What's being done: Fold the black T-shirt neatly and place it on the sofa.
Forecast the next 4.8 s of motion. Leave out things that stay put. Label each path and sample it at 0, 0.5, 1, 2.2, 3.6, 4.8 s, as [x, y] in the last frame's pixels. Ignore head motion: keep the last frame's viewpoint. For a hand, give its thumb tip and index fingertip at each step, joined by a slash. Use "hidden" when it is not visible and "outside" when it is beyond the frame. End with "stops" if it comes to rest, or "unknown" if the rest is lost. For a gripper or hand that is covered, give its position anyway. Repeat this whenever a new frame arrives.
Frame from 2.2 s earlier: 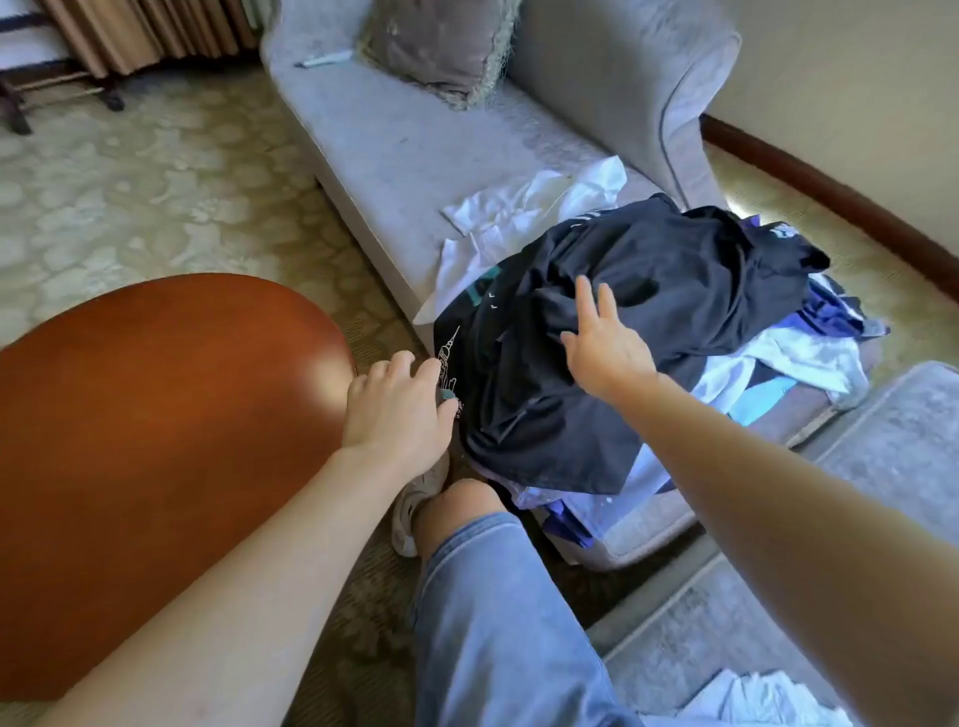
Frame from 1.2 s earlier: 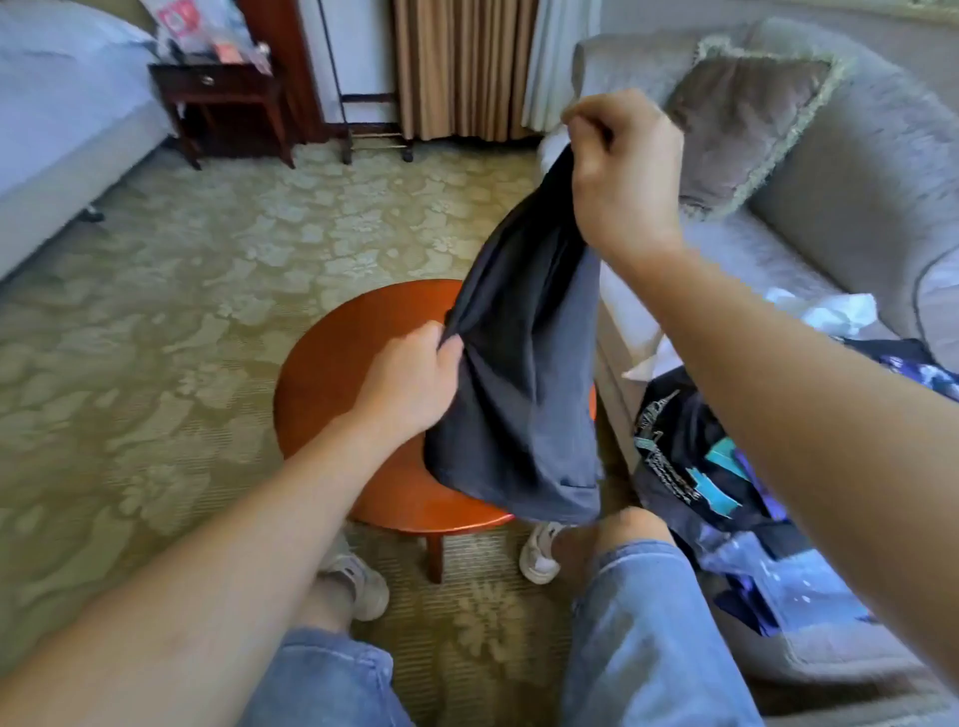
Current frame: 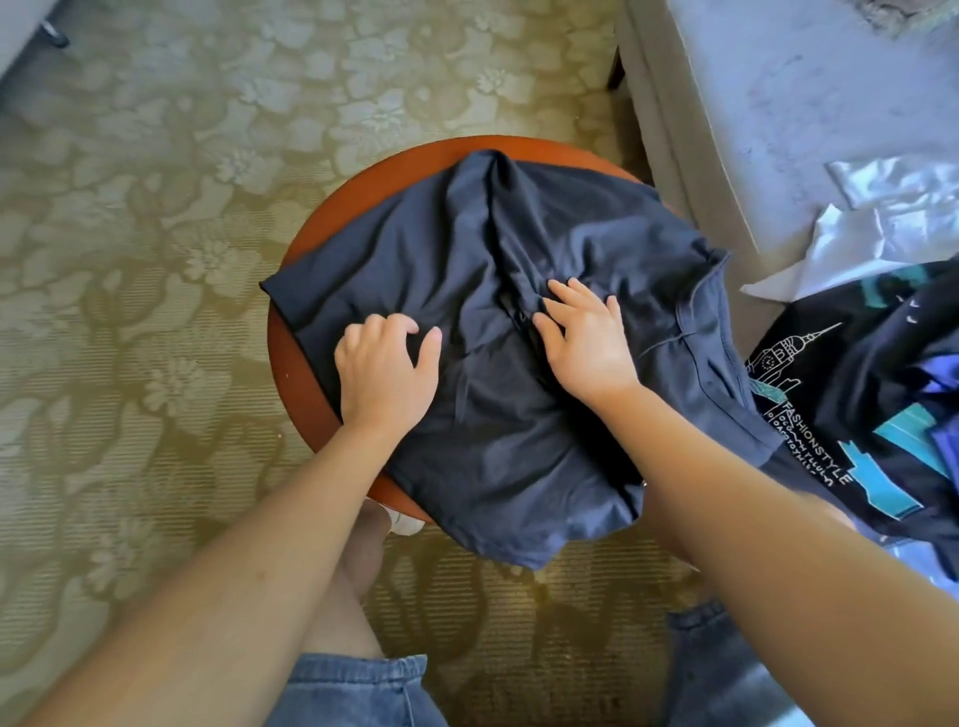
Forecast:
black West Coast print T-shirt: [502, 352] [498, 371] [477, 352] [541, 317] [540, 333] [508, 316]
left hand: [431, 330]/[409, 329] [437, 396]/[405, 378] [399, 364]/[362, 347] [390, 416]/[359, 365] [359, 220]/[369, 213] [354, 314]/[362, 309]
right hand: [540, 311]/[539, 295] [556, 320]/[555, 329] [504, 345]/[505, 286] [551, 437]/[541, 399] [743, 359]/[726, 347] [584, 414]/[580, 423]

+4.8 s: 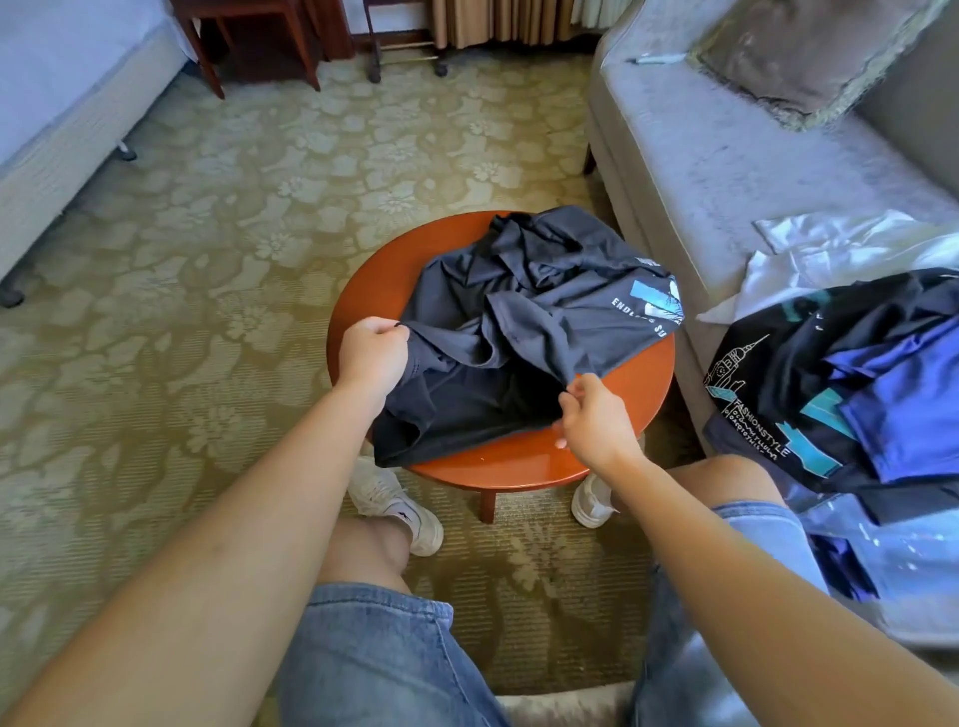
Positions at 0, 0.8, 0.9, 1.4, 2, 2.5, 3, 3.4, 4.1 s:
black West Coast print T-shirt: [509, 322] [582, 343] [575, 343] [561, 321] [515, 432] [580, 477] [581, 462] [590, 458] [554, 403]
left hand: [403, 325]/[407, 322] [455, 302]/[462, 292] [448, 299]/[450, 287] [209, 180]/[223, 149] outside [643, 237]/[657, 236] [654, 241]/[669, 253] [568, 286]/[579, 280] outside
right hand: [569, 394]/[566, 402] [666, 398]/[681, 395] [671, 394]/[686, 400] [812, 251]/[780, 244] [874, 86]/[847, 84] [667, 245]/[649, 199] [692, 292]/[683, 311] [764, 369]/[751, 349] outside/[892, 2]

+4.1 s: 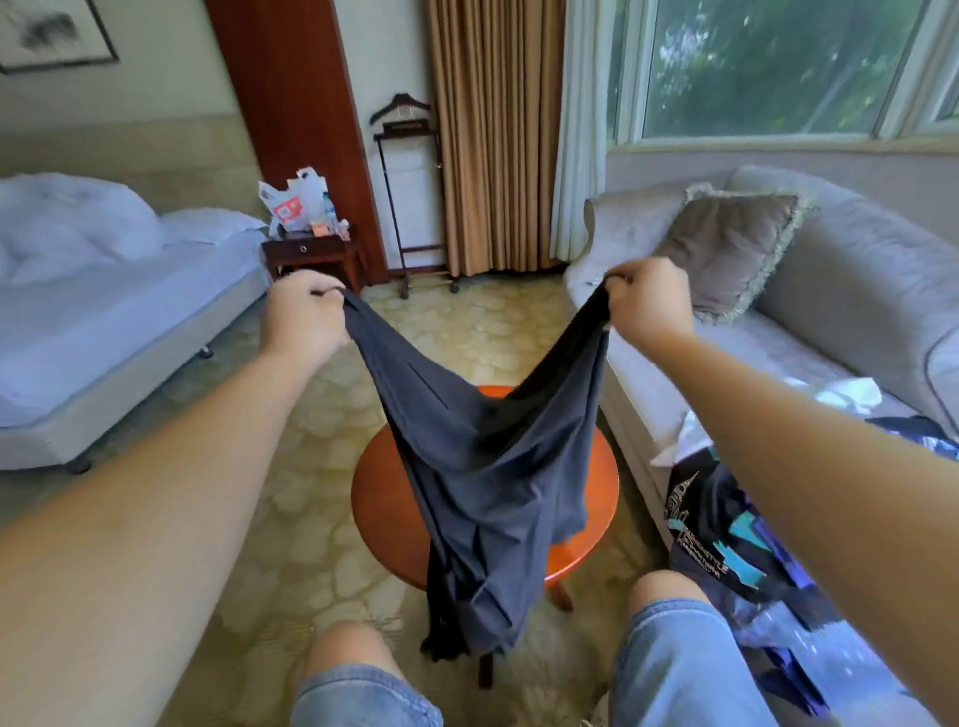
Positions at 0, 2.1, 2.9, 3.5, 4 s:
black West Coast print T-shirt: [487, 480] [490, 471] [479, 494] [482, 492] [503, 496]
left hand: [328, 294]/[347, 291] [329, 471]/[332, 479] [444, 484]/[424, 462] [465, 480]/[440, 461] [500, 524]/[469, 498]
right hand: [624, 284]/[608, 299] [665, 440]/[655, 437] [513, 480]/[527, 463] [510, 481]/[523, 453] [544, 519]/[558, 487]

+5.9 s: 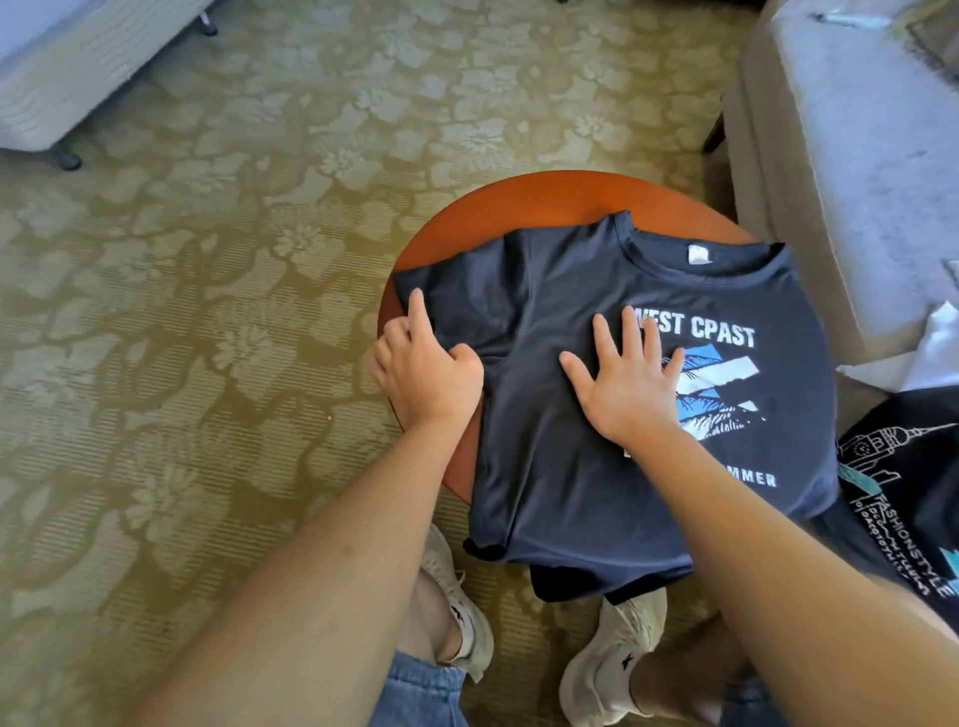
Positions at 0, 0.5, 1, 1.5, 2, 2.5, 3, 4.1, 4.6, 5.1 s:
black West Coast print T-shirt: [637, 405] [645, 412] [639, 410] [617, 391] [619, 408] [581, 391] [557, 388] [564, 370] stops
left hand: [450, 349]/[407, 291] [430, 338]/[399, 289] [442, 321]/[401, 287] [383, 305]/[332, 246] [541, 260]/[487, 187] [518, 327]/[482, 278] [520, 313]/[481, 263] [717, 370]/[693, 319] stops
right hand: [568, 354]/[601, 315] [567, 353]/[601, 314] [559, 347]/[593, 308] [494, 327]/[529, 288] [609, 362]/[640, 313] [571, 346]/[603, 305] [599, 336]/[630, 298] [821, 356]/[848, 316] [865, 411]/[863, 377] [835, 395]/[854, 367]

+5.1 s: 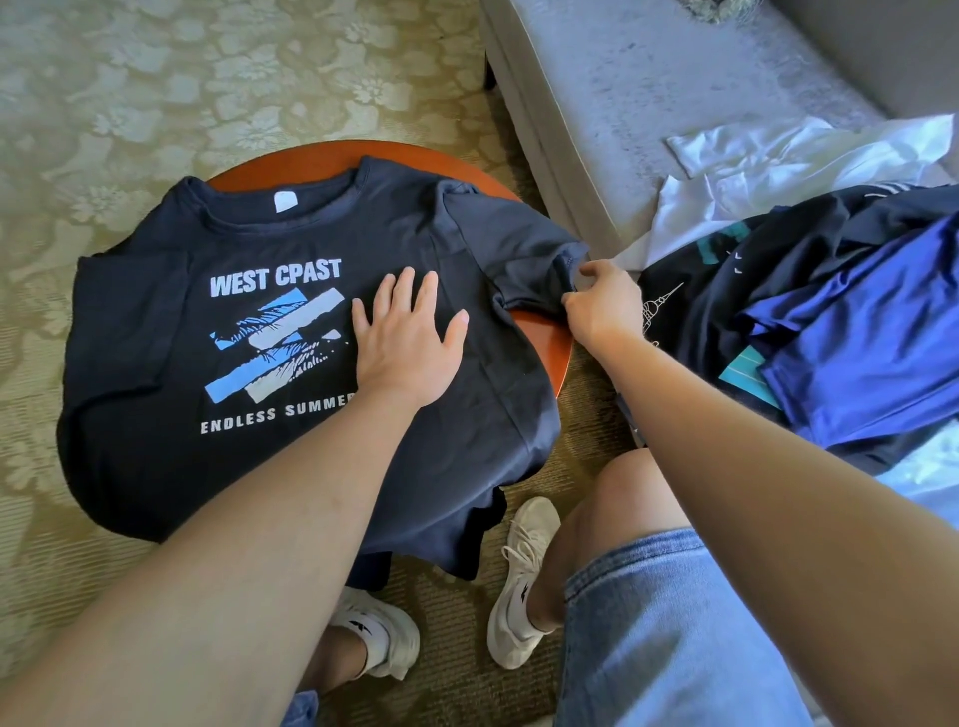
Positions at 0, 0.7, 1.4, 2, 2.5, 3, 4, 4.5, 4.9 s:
black West Coast print T-shirt: [315, 367] [310, 363] [311, 363] [312, 363] [312, 364] [314, 362] [309, 370] [320, 389] [322, 385]
left hand: [457, 309]/[425, 267] [456, 310]/[424, 269] [455, 309]/[424, 269] [453, 310]/[422, 271] [454, 310]/[423, 271] [453, 310]/[422, 270] [455, 308]/[425, 264] [305, 282]/[263, 232] [239, 356]/[183, 326]
right hand: [572, 296]/[584, 264] [567, 294]/[565, 301] [563, 288]/[561, 291] [603, 320]/[598, 291] [574, 278]/[600, 270] [553, 277]/[590, 238] [567, 272]/[561, 228] [424, 266]/[407, 197] [401, 330]/[431, 286]

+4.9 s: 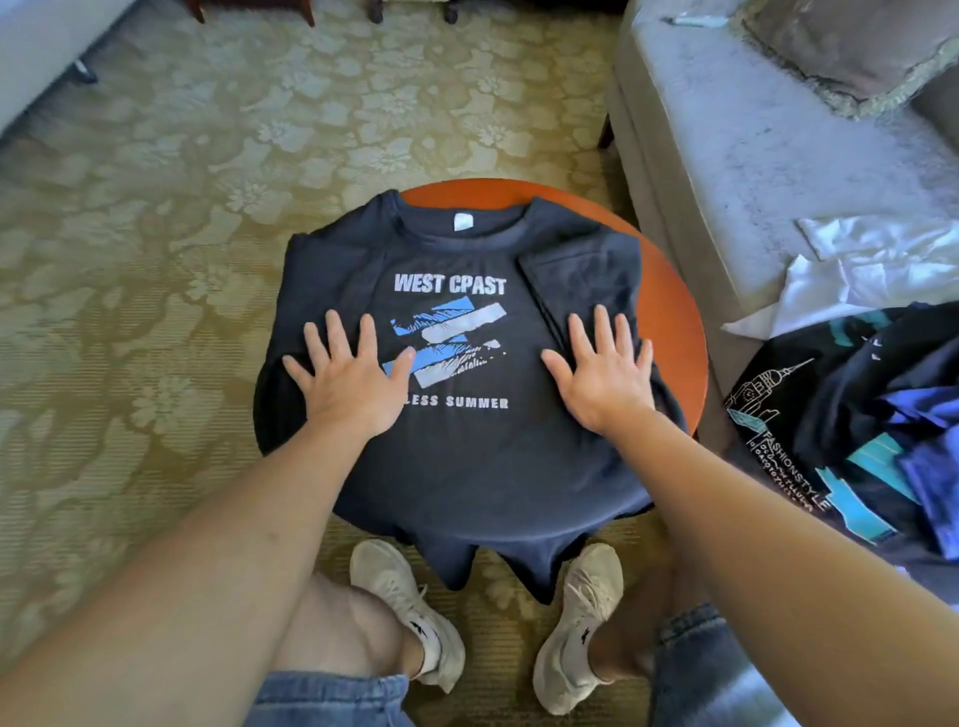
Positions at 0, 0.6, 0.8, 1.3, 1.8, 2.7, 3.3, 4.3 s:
black West Coast print T-shirt: [465, 387] [479, 359] [483, 367] [485, 383] [490, 387] [491, 376] [494, 348] [531, 468]
left hand: [406, 348]/[362, 314] [427, 305]/[388, 278] [427, 320]/[385, 283] [361, 406]/[290, 375] [301, 439]/[259, 387] [370, 372]/[342, 322] [355, 342]/[283, 296] [254, 439]/[274, 423]
right hand: [547, 352]/[574, 317] [568, 306]/[595, 275] [582, 316]/[613, 278] [657, 402]/[704, 385] [708, 440]/[725, 388] [661, 375]/[655, 339] [665, 344]/[689, 313] [840, 442]/[836, 448]

